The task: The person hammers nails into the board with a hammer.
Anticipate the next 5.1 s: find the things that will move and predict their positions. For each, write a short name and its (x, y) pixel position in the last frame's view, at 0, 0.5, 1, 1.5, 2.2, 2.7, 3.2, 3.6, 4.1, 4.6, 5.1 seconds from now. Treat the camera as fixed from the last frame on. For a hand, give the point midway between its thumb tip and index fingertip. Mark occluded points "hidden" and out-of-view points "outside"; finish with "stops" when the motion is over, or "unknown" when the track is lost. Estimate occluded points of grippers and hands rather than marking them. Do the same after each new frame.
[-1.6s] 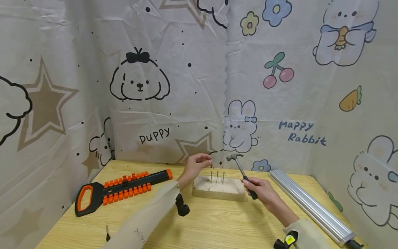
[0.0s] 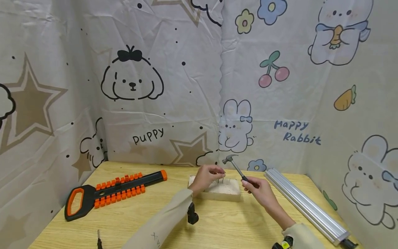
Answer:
claw hammer with black grip: (240, 173) (241, 173) (244, 167) (240, 173) (241, 172) (243, 166) (246, 163) (245, 164) (240, 173) (242, 169) (241, 173)
right hand: (240, 180) (242, 180) (246, 177) (246, 173) (247, 173) (248, 171) (249, 170) (248, 173) (245, 176) (245, 175) (244, 178)

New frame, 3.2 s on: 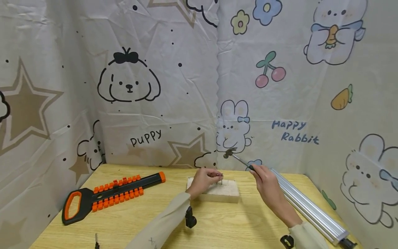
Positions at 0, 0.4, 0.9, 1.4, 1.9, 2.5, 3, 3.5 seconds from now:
claw hammer with black grip: (244, 163) (243, 165) (239, 174) (240, 170) (239, 174) (248, 174) (252, 182) (249, 188)
left hand: (222, 175) (222, 175) (222, 176) (221, 176) (222, 177) (217, 176) (210, 176) (209, 176)
right hand: (247, 171) (246, 173) (243, 176) (243, 176) (242, 179) (250, 180) (254, 188) (251, 192)

